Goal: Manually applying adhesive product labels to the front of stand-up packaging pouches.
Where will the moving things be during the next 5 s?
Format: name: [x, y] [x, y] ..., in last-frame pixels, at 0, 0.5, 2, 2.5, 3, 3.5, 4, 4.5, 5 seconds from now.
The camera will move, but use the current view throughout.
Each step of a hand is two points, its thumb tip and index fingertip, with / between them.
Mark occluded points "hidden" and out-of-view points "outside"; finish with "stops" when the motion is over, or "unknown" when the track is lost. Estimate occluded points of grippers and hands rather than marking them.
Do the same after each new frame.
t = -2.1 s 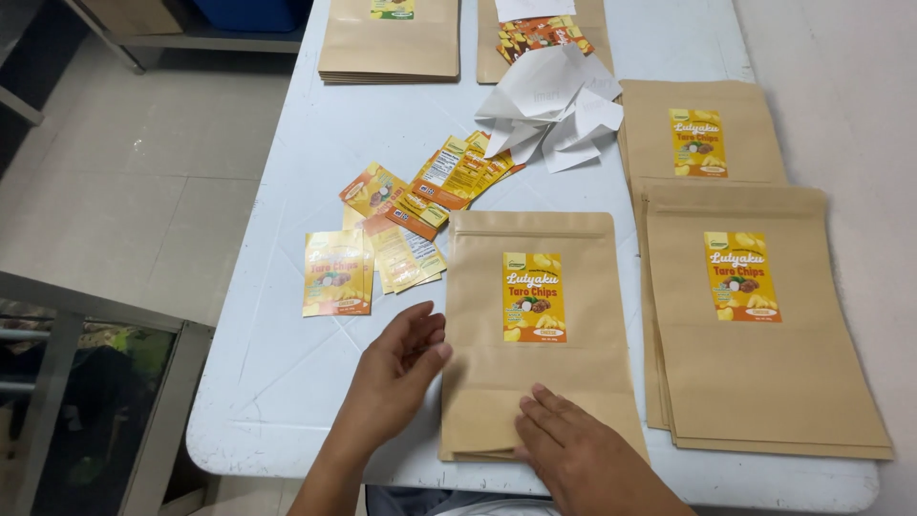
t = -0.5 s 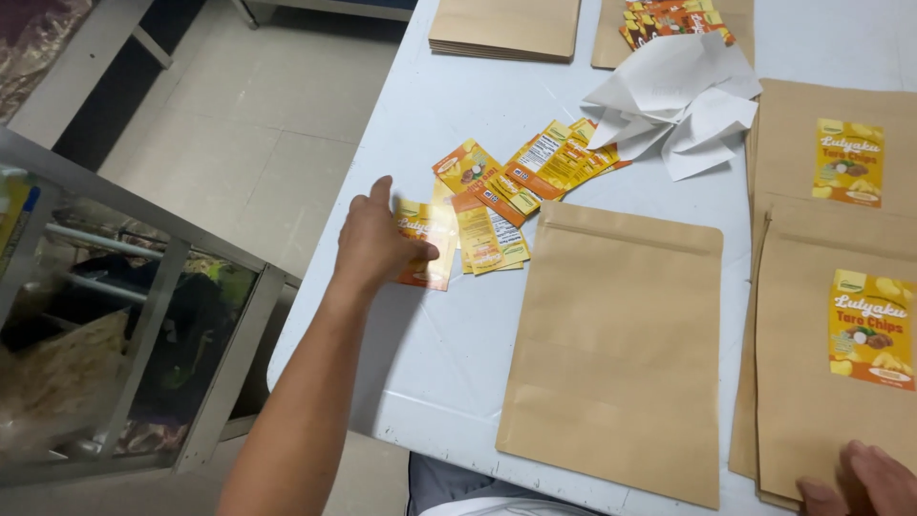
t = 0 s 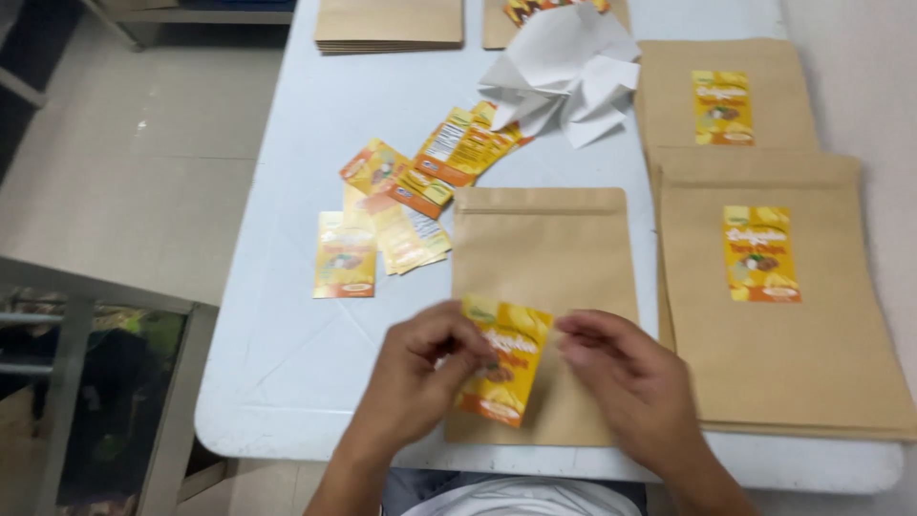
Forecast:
yellow taro chips label: [500, 361] [509, 392] [517, 374] [516, 368] [525, 320] [525, 318] [523, 316] [532, 349] [552, 396]
left hand: [478, 348]/[475, 352] [541, 366]/[508, 378] [544, 366]/[510, 378] [548, 366]/[513, 375] [548, 359]/[551, 352] [546, 358]/[545, 359] [546, 364]/[538, 373] [527, 362]/[531, 372] [521, 359]/[523, 369]
right hand: [576, 357]/[574, 328] [558, 373]/[565, 354] [563, 373]/[577, 370] [567, 370]/[594, 364] [578, 357]/[611, 345] [566, 354]/[592, 357] [567, 364]/[605, 357] [574, 362]/[581, 332] [561, 370]/[539, 370]

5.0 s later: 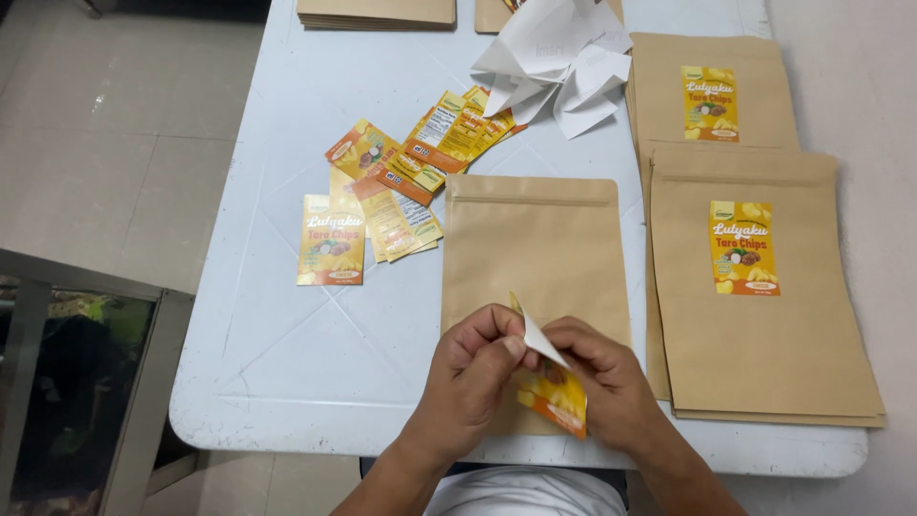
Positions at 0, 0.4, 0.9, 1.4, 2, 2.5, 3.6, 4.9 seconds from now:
yellow taro chips label: [549, 380] [550, 357] [530, 265] [528, 252] [530, 252] [530, 254] [531, 258] [547, 226]
left hand: [519, 343]/[521, 353] [541, 321]/[516, 288] [518, 269]/[504, 207] [527, 278]/[515, 242] [534, 281]/[520, 243] [536, 281]/[523, 244] [535, 278]/[522, 243] [519, 250]/[477, 180]
right hand: [556, 355]/[534, 354] [551, 360]/[536, 344] [533, 276]/[555, 287] [542, 273]/[569, 283] [551, 273]/[574, 283] [550, 274]/[573, 282] [547, 271]/[573, 278] [546, 225]/[563, 224]

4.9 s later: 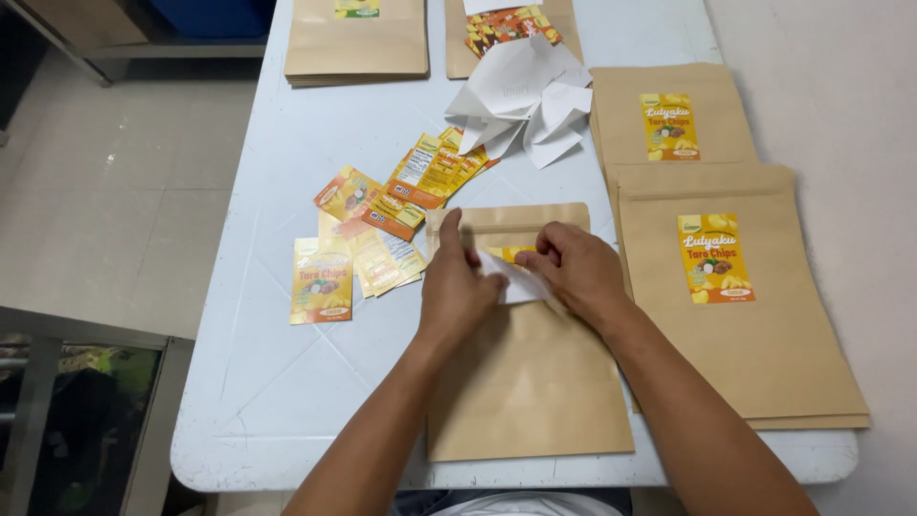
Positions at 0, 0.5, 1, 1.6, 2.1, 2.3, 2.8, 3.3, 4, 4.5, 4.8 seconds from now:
kraft paper pouch: [521, 327] [521, 327] [521, 327] [520, 327] [660, 299] [726, 286] stops
yellow taro chips label: [516, 258] [509, 281] [512, 291] [512, 292] [655, 264] [713, 253] stops
yellow taro chips label: [322, 280] [322, 280] [322, 280] [322, 280] [322, 280] [322, 280] [320, 278] [309, 274] [482, 373] [491, 377] [493, 373]
white label backing paper: [513, 280] [405, 378] [450, 101] [489, 83] [489, 83] [489, 83] [489, 83] [489, 83] hidden hidden hidden
left hand: [497, 280]/[453, 218] [377, 384]/[360, 389] [443, 157]/[419, 124] [406, 300]/[399, 271] [330, 318]/[329, 305] [388, 329]/[382, 311] [336, 285]/[270, 249] [311, 288]/[283, 262] [503, 354]/[470, 377] [521, 371]/[476, 388] [520, 371]/[475, 389]
right hand: [522, 255]/[539, 253] [478, 324]/[499, 273] [481, 470]/[493, 388] [511, 432]/[502, 405] unknown

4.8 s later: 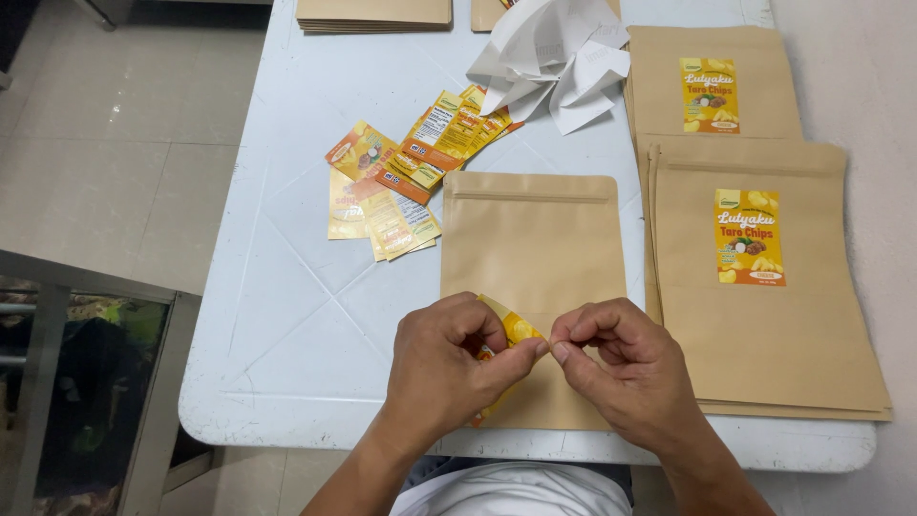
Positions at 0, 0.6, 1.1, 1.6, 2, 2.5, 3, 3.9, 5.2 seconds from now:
yellow taro chips label: [509, 344] [511, 331] [512, 329] [512, 326] [520, 293] [536, 291] [517, 368] [525, 263] [532, 249]
left hand: [539, 343]/[491, 359] [539, 339]/[490, 359] [537, 334]/[490, 357] [545, 335]/[493, 351] [541, 340]/[542, 332] [536, 336]/[536, 334] [503, 323]/[510, 329] [520, 266]/[497, 228] [533, 277]/[523, 249]
right hand: [560, 351]/[575, 342] [558, 349]/[576, 355] [556, 345]/[573, 346] [559, 346]/[582, 331] [566, 332]/[593, 314] [555, 336]/[568, 329] [546, 356]/[517, 345] [540, 279]/[551, 285] [549, 268]/[576, 275]

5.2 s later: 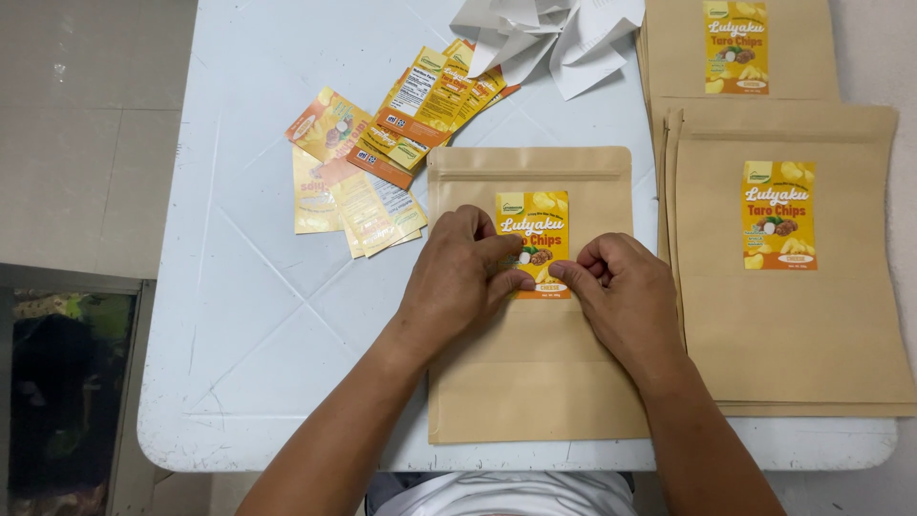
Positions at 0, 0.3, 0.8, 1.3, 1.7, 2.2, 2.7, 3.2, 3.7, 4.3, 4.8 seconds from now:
kraft paper pouch: [533, 290] [533, 290] [533, 290] [533, 290] [533, 290] [533, 290] [539, 324] [540, 337] [662, 295] [773, 256] [780, 258]
yellow taro chips label: [533, 245] [531, 249] [531, 256] [536, 253] [545, 245] [536, 261] [532, 308] [534, 348] [699, 265] [788, 220] [794, 213]
white label backing paper: hidden hidden hidden hidden [507, 214] [378, 347] [395, 310] [367, 306] [369, 305] [530, 31] outside
left hand: [534, 275]/[522, 241] [532, 279]/[520, 241] [531, 279]/[520, 246] [474, 249]/[468, 195] [514, 246]/[475, 155] [350, 379]/[317, 343] [360, 337]/[343, 334] [335, 337]/[315, 326] [336, 333]/[329, 314] [513, 87]/[504, 73] [437, 78]/[407, 39]
right hand: [552, 263]/[582, 269] [554, 261]/[581, 267] [546, 203]/[585, 213] [556, 196]/[565, 197] [549, 196]/[547, 200] [490, 290]/[507, 250] [496, 453]/[508, 358] [563, 455]/[539, 418] unknown

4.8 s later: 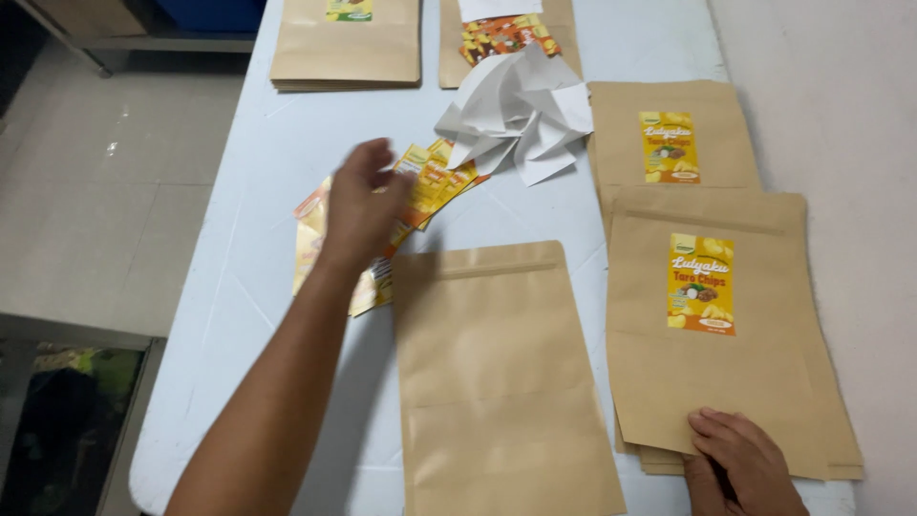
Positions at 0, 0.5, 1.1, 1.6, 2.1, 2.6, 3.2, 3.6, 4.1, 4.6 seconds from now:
kraft paper pouch: [711, 322] [691, 332] [687, 340] stops
yellow taro chips label: [701, 284] [680, 294] stops
yellow taro chips label: [317, 208] [321, 214] [293, 204] [519, 432] [475, 422] [469, 429] [471, 427] [470, 425] [477, 417] [496, 379]
left hand: [412, 175]/[391, 145] [332, 210]/[275, 181] [248, 211]/[247, 214] [472, 449]/[437, 457] [489, 460]/[475, 453] [495, 443]/[446, 458] [501, 438]/[452, 456] [502, 435]/[449, 455] [508, 430]/[454, 452] [500, 440]/[500, 429]
right hand: [704, 471]/[696, 439] [681, 443]/[707, 421] [687, 440]/[711, 418] [538, 413]/[540, 393] [510, 450]/[514, 428] [522, 450]/[533, 440] [524, 449]/[538, 445] [521, 446]/[536, 444] [532, 440]/[547, 437] [542, 424]/[566, 403]

